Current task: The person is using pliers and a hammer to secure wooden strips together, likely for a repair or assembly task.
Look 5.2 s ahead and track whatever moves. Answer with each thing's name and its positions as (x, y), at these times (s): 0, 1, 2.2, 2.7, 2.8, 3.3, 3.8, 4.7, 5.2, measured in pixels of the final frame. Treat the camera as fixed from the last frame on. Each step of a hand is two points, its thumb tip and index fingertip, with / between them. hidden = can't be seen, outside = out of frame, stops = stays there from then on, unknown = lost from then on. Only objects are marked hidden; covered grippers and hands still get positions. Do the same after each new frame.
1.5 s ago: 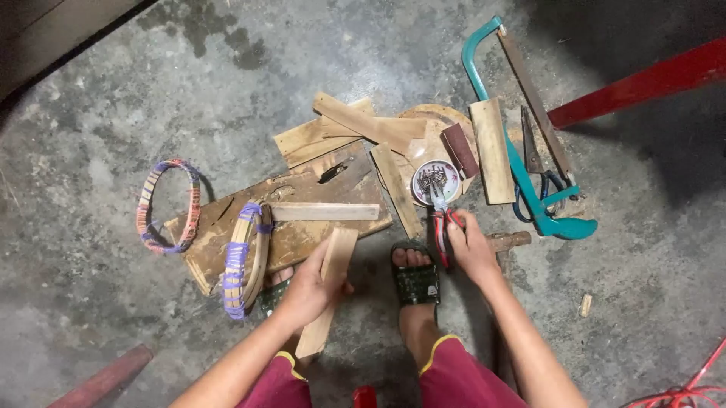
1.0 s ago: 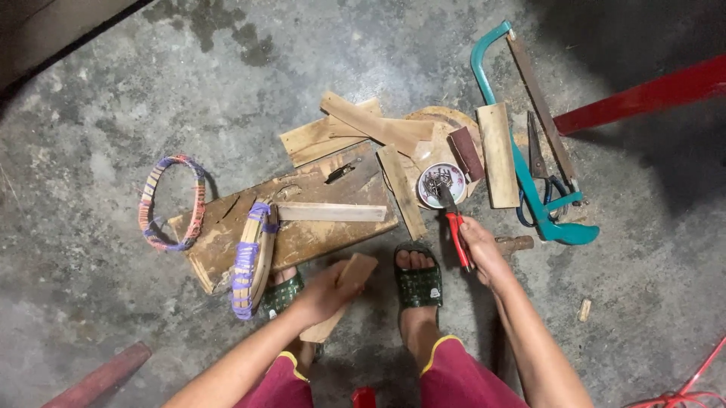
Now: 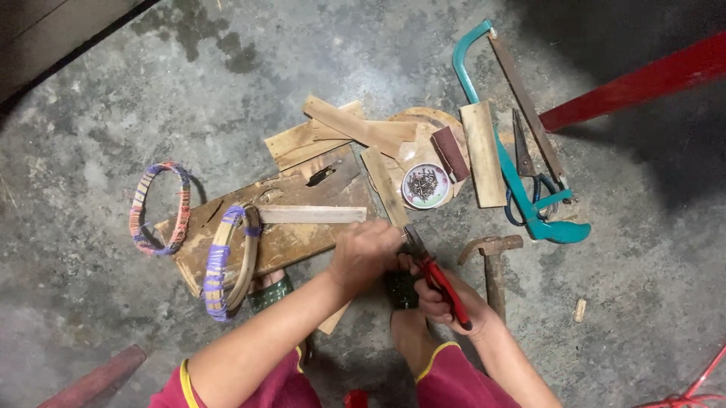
red-handled pliers: (431, 272) (447, 237) (412, 237) stops
darker grey-brown wooden strip: (385, 190) (385, 190) (376, 183) (357, 228) (334, 241) (308, 305) (320, 286) (321, 237) (296, 247)
purple-wrapped hoop with attached slat: (231, 262) (231, 262) (219, 265) (207, 264) (207, 264) (207, 264) (207, 264) (240, 266) (213, 273)
left hand: (398, 228)/(390, 239) (114, 214)/(101, 196) (212, 253)/(209, 242) (140, 250)/(133, 234) (128, 255)/(121, 239) (330, 328)/(339, 278) (336, 306)/(343, 253) (231, 233)/(227, 225) (251, 230)/(257, 217)
right hand: (431, 270)/(415, 271) (461, 252)/(454, 246) (380, 164)/(371, 139) (402, 202)/(385, 140) (382, 213)/(367, 153) (354, 242)/(345, 211) (369, 264)/(350, 241) (375, 270)/(361, 248) (350, 256)/(340, 243)

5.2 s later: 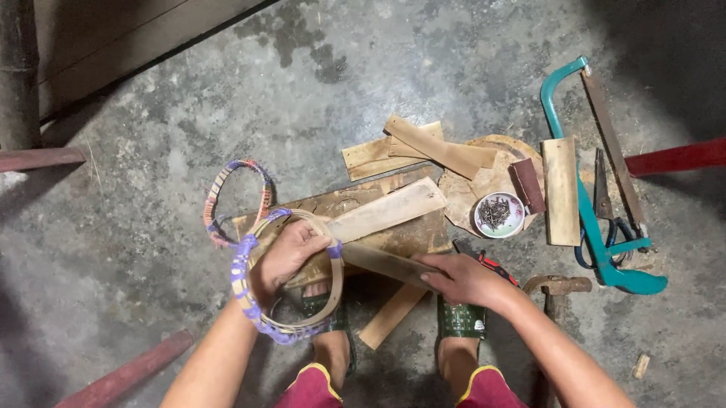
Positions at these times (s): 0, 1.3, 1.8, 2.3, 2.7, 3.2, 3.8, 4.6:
darker grey-brown wooden strip: (391, 265) (376, 235) (378, 235) (378, 234) (377, 232) (379, 234) (376, 231) (376, 223)
purple-wrapped hoop with attached slat: (287, 275) (305, 246) (302, 251) (299, 250) (293, 250) (293, 254) (299, 256) (289, 245)
left hand: (329, 239)/(334, 226) (324, 230)/(316, 227) (314, 232)/(309, 231) (320, 235)/(315, 228) (318, 249)/(310, 244) (323, 267)/(315, 260) (329, 252)/(318, 243) (319, 252)/(310, 242)
right hand: (427, 279)/(413, 263) (394, 241)/(386, 216) (393, 239)/(387, 216) (392, 236)/(385, 214) (394, 238)/(382, 212) (390, 237)/(379, 210) (395, 242)/(377, 209) (548, 342)/(573, 320)

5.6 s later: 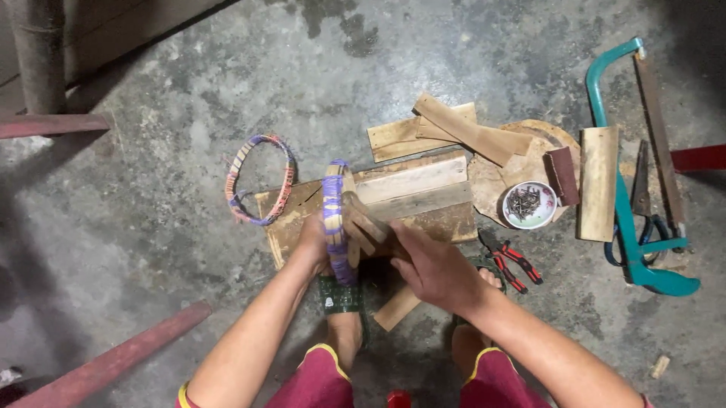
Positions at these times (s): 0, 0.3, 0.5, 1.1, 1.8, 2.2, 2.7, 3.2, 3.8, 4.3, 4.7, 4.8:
claw hammer: (394, 245) (393, 243) (402, 251) (399, 263) (423, 244) (512, 252) (518, 265) (529, 277) (443, 292) (425, 273) (421, 268) (426, 273)
darker grey-brown wooden strip: (414, 203) (412, 201) (413, 204) (414, 209) (415, 211) (407, 210) (405, 210) (446, 253) (445, 249) (452, 248) (454, 249) (456, 242)
purple-wrapped hoop with attached slat: (340, 223) (334, 220) (337, 220) (340, 222) (340, 229) (335, 215) (332, 226) (383, 255) (378, 241) (377, 235) (381, 231) (378, 222)
left hand: (348, 229)/(338, 223) (350, 229)/(342, 223) (352, 228)/(342, 223) (350, 232)/(350, 236) (348, 241)/(345, 236) (361, 227)/(343, 213) (341, 215)/(333, 199) (381, 241)/(383, 220) (376, 251)/(371, 267) (376, 243)/(377, 258) stops
right hand: (392, 260)/(388, 222) (391, 260)/(387, 221) (404, 269)/(403, 229) (403, 274)/(396, 237) (412, 266)/(413, 238) (501, 270)/(518, 231) (512, 287)/(530, 249) (512, 299)/(530, 256) (443, 312)/(439, 271) (424, 279)/(425, 243) (430, 287)/(432, 244) (430, 286)/(432, 245)

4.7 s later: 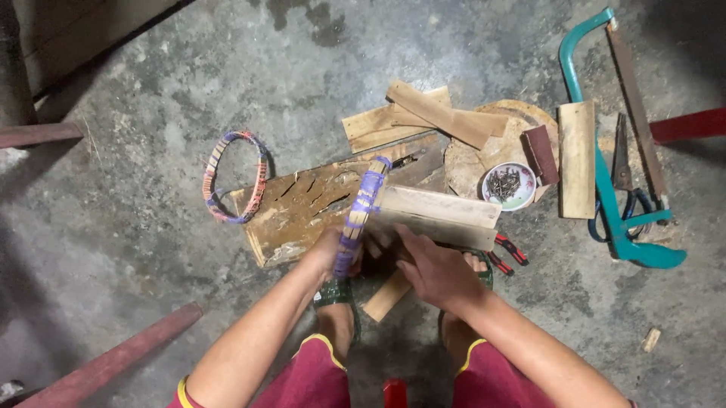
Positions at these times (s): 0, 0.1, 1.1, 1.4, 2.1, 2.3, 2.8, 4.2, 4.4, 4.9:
claw hammer: (399, 252) (404, 257) (435, 270) (590, 292) (549, 307) (554, 302) stops
darker grey-brown wooden strip: (434, 230) (436, 223) (432, 231) (432, 227) (428, 230) (434, 230) (442, 232) (460, 268) (447, 249) (446, 272)
purple-wrapped hoop with attached slat: (361, 218) (357, 209) (368, 221) (371, 217) (368, 200) (378, 215) (394, 294) (401, 203) (388, 188) (401, 205)
left hand: (356, 226)/(357, 241) (355, 226)/(357, 241) (359, 240)/(368, 242) (350, 210)/(364, 221) (369, 221)/(365, 219) (379, 220)/(374, 208) (391, 242)/(400, 224) (381, 240)/(402, 201) (368, 222)/(378, 179) (401, 282)/(401, 200)
right hand: (410, 270)/(411, 227) (410, 269)/(411, 228) (429, 293)/(431, 257) (571, 303)/(610, 283) (546, 299)/(554, 274) (497, 241)/(505, 207) (453, 253)/(470, 209) (500, 281)/(465, 250) (528, 262)/(477, 235) (498, 305)/(490, 274)

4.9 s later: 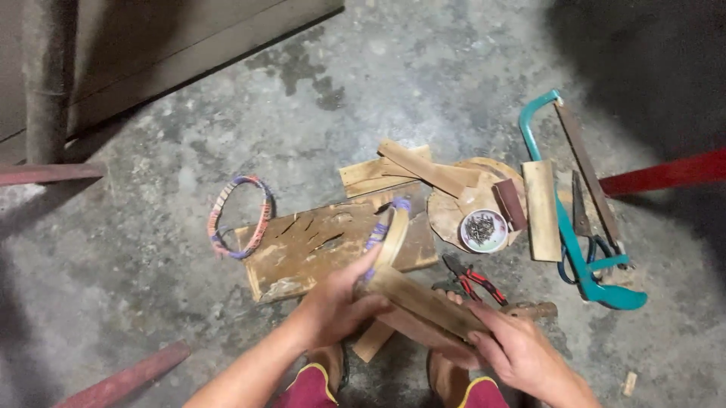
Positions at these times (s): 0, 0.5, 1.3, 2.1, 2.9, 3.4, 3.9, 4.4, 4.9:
claw hammer: (524, 323) (524, 323) (524, 323) (524, 323) (524, 323) (524, 323) (524, 323) (524, 323) (536, 334)
darker grey-brown wooden strip: (428, 304) (455, 314) (427, 304) (420, 309) (418, 307) (426, 304) (435, 300) (404, 297) (376, 291)
purple-wrapped hoop with attached slat: (386, 244) (353, 248) (348, 253) (350, 252) (346, 244) (268, 225) (282, 226) stops
left hand: (387, 310)/(385, 238) (381, 298)/(395, 270) (370, 311)/(385, 280) (374, 315)/(375, 255) (364, 298)/(372, 248) (317, 244)/(309, 235) (336, 253)/(320, 225) (390, 288)/(401, 287) (379, 287)/(384, 262)
right hand: (478, 336)/(468, 307) (491, 339)/(464, 312) (457, 322)/(435, 298) (453, 323)/(432, 305) (447, 332)/(426, 318) (453, 328)/(430, 302) (459, 322)/(432, 298) (422, 313)/(402, 328) (526, 348)/(549, 322)

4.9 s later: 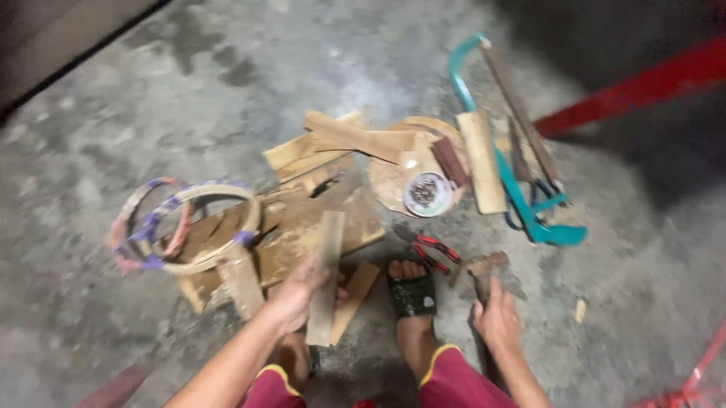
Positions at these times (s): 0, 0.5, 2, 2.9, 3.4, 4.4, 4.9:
claw hammer: (484, 292) (426, 284) (397, 252) (436, 260) (407, 273) (435, 290) (441, 289)
darker grey-brown wooden strip: (326, 278) (327, 282) (324, 281) (322, 309) (321, 306) (353, 304) (353, 309)
left hand: (328, 274)/(332, 246) (329, 278)/(338, 276) (330, 273)/(344, 267) (331, 303)/(363, 282) (332, 301)/(361, 287) (348, 318)/(348, 302) (349, 325)/(348, 314)
right hand: (478, 305)/(497, 278) (425, 300)/(408, 263) (400, 270)/(392, 255) (427, 281)/(446, 243) (404, 287)/(412, 258) (433, 305)/(415, 281) (441, 309)/(420, 275)

